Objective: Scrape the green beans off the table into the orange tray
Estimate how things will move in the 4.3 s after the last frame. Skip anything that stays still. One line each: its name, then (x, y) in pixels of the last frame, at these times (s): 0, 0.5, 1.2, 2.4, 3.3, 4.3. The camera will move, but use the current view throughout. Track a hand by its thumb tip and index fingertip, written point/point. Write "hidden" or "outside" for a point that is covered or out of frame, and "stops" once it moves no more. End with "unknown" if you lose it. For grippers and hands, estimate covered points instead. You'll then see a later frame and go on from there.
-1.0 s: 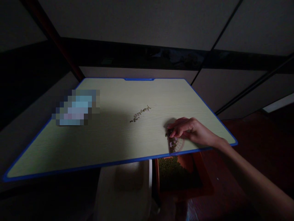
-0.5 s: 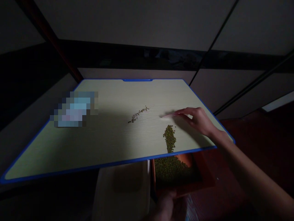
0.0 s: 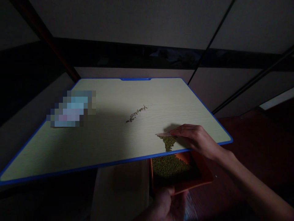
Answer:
clear plastic protractor: (165, 134) (166, 147) (157, 144) (171, 129) (166, 136) (179, 145)
pile of green mung beans: (169, 142) (167, 150) (170, 148) (176, 145) hidden hidden
right hand: (182, 136)/(168, 135) (184, 146)/(169, 146) (168, 137)/(160, 146) (178, 129)/(171, 125) (173, 134)/(164, 130) (186, 143)/(176, 138)

